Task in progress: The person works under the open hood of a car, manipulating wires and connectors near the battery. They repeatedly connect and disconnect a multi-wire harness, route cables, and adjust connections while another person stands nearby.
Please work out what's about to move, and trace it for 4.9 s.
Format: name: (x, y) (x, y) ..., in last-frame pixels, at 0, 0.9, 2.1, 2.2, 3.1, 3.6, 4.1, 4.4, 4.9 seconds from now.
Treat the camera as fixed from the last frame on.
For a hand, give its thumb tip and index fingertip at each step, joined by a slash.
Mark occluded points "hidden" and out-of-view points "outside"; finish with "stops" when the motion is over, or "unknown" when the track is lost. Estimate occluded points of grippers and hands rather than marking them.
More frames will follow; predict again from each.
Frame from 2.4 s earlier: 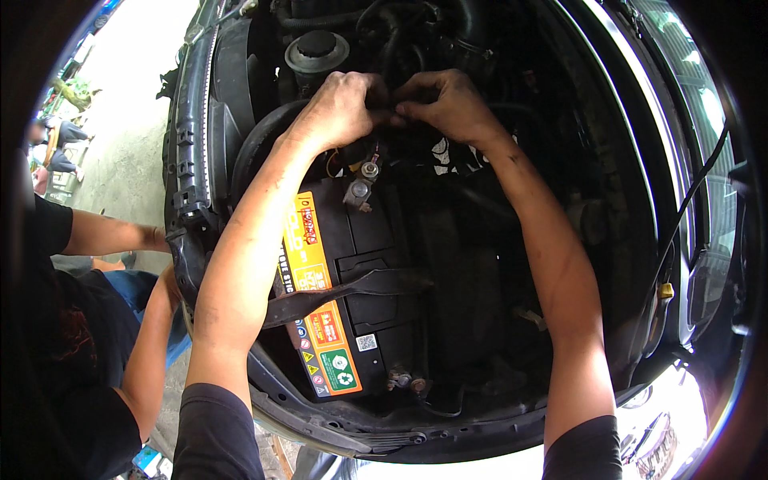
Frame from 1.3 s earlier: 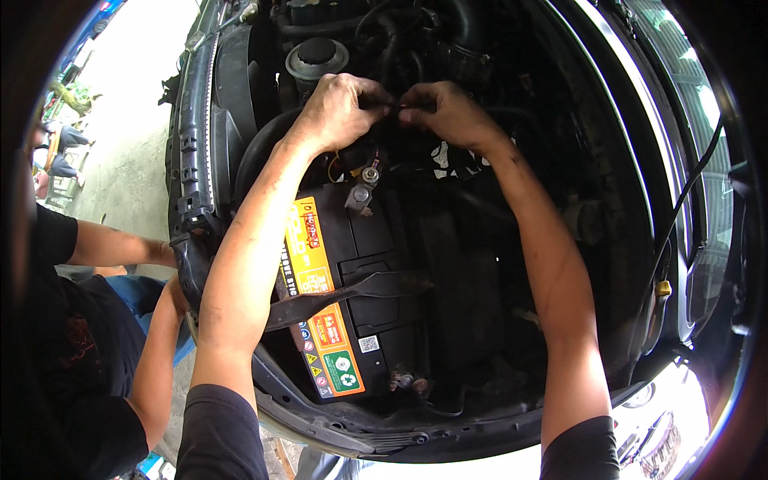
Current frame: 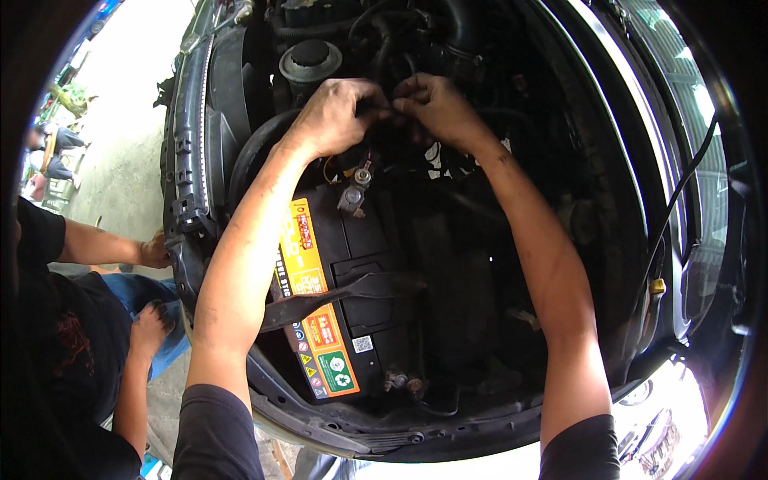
left hand: (382, 114)/(381, 104) (372, 113)/(377, 106) (374, 113)/(377, 105) (375, 112)/(378, 104) (370, 107)/(373, 98) (371, 110)/(375, 102) (374, 105)/(383, 87) (380, 115)/(378, 95) (390, 107)/(384, 96)
right hand: (396, 104)/(395, 103) (391, 109)/(395, 116) (389, 110)/(392, 122) (390, 106)/(394, 117) (386, 110)/(395, 110) (387, 103)/(394, 116) (391, 113)/(391, 114) (386, 108)/(390, 123) (395, 102)/(397, 111)

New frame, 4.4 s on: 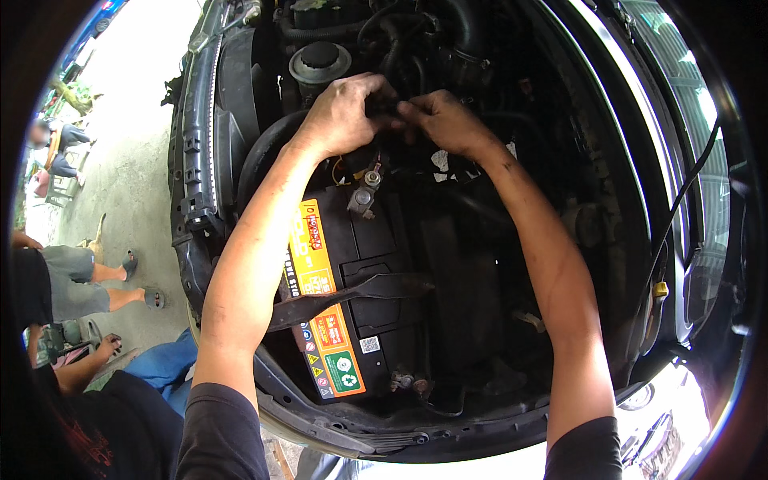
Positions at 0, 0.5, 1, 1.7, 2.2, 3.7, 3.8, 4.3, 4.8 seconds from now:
left hand: (389, 117)/(387, 98) (399, 110)/(393, 99) (393, 97)/(387, 92) (396, 102)/(383, 99) (397, 130)/(387, 108) (401, 115)/(390, 98) (398, 116)/(388, 102) (365, 109)/(374, 98) (387, 113)/(386, 98)
right hand: (395, 111)/(398, 126) (404, 105)/(405, 114) (409, 109)/(410, 114) (408, 106)/(408, 107) stops

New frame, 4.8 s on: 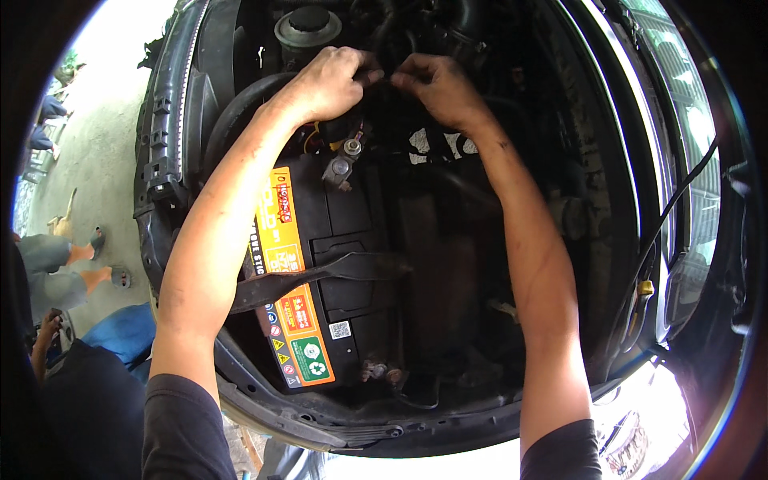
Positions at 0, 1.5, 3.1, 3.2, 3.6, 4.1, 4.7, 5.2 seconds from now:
left hand: (373, 84)/(373, 70) (369, 106)/(370, 87) (383, 76)/(368, 69) (385, 72)/(369, 65) (375, 89)/(371, 77) (362, 94)/(374, 84) (365, 83)/(369, 79) (354, 94)/(373, 83)
right hand: (392, 79)/(396, 78) (390, 86)/(393, 83) (394, 80)/(397, 83) (394, 79)/(397, 82) (396, 81)/(400, 81) (396, 84)/(398, 86) (375, 92)/(393, 80) (389, 84)/(390, 99)

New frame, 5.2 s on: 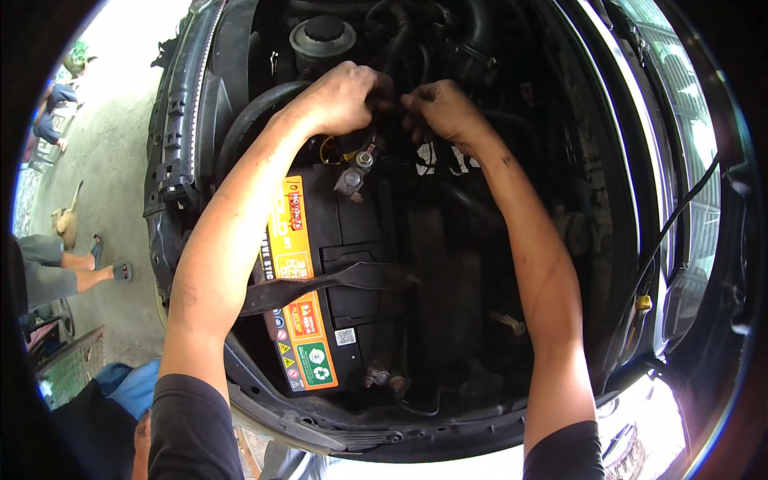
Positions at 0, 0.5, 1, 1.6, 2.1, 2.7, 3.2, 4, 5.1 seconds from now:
wiring harness with yellow connector: (391, 106) (390, 104) (394, 108) (387, 103) (383, 109) (391, 106) (407, 121) (359, 170) (349, 202)
left hand: (366, 106)/(385, 95) (374, 105)/(383, 97) (376, 105)/(383, 99) (369, 101)/(383, 91) (363, 96)/(380, 86) (392, 109)/(388, 98) (386, 124)/(387, 115) (340, 130)/(350, 110) (314, 192)/(345, 174)
right hand: (401, 98)/(401, 113) (400, 93)/(401, 108) (402, 103)/(401, 114) (392, 103)/(400, 103) (395, 109)/(403, 99) (396, 97)/(400, 109) (419, 92)/(428, 100) (395, 144)/(399, 142) (366, 203)/(356, 195)

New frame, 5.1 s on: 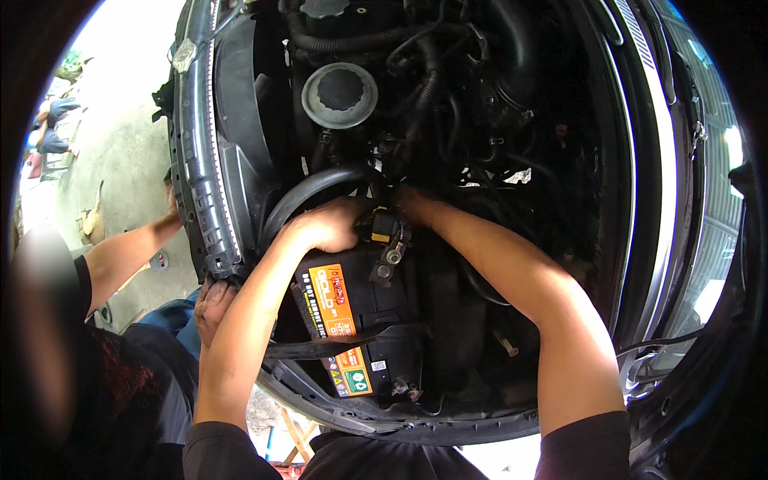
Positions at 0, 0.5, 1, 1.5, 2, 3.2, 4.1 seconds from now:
wiring harness with yellow connector: (379, 224) (370, 227) (361, 236) (356, 242) (343, 245) (339, 237) (311, 243)
left hand: (348, 234)/(376, 209) (349, 231)/(370, 198) (337, 249)/(334, 216) (340, 261)/(332, 231) (330, 249)/(310, 199) (332, 236)/(310, 201) (287, 242)/(308, 221)
right hand: (396, 215)/(385, 204) (384, 211)/(384, 201) (399, 185)/(406, 179) (372, 228)/(383, 219) (362, 245)/(366, 232) (356, 242)/(360, 231) (311, 249)/(316, 242)

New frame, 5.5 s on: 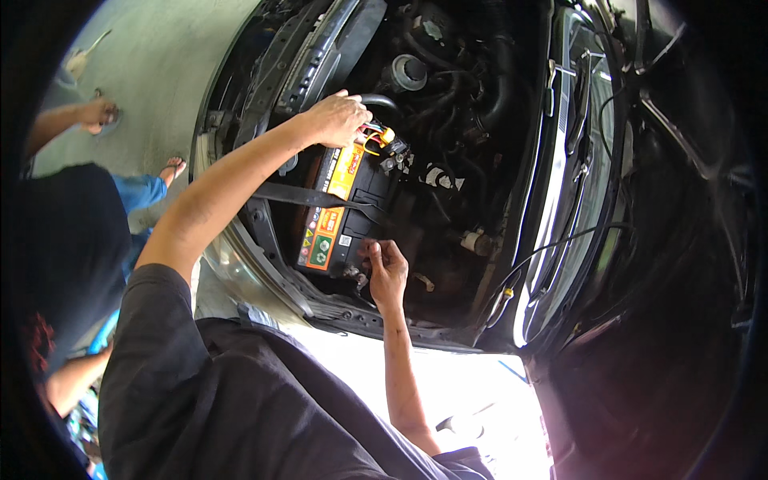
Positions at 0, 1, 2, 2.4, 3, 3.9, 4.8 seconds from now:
wiring harness with yellow connector: (377, 134) (378, 137) (382, 131) (378, 132) (381, 132) (381, 143) (380, 159)
left hand: (358, 140)/(360, 120) (367, 144)/(365, 124) (373, 128)/(377, 116) (373, 119)/(376, 123) (374, 122)/(371, 128) (363, 140)/(376, 138) (361, 167)/(376, 145)
right hand: (371, 242)/(367, 243) (339, 136)/(336, 138) (336, 133)/(338, 129) (343, 137)/(348, 127) (275, 224)/(281, 216) (283, 247)/(280, 248) (363, 171)/(354, 169)

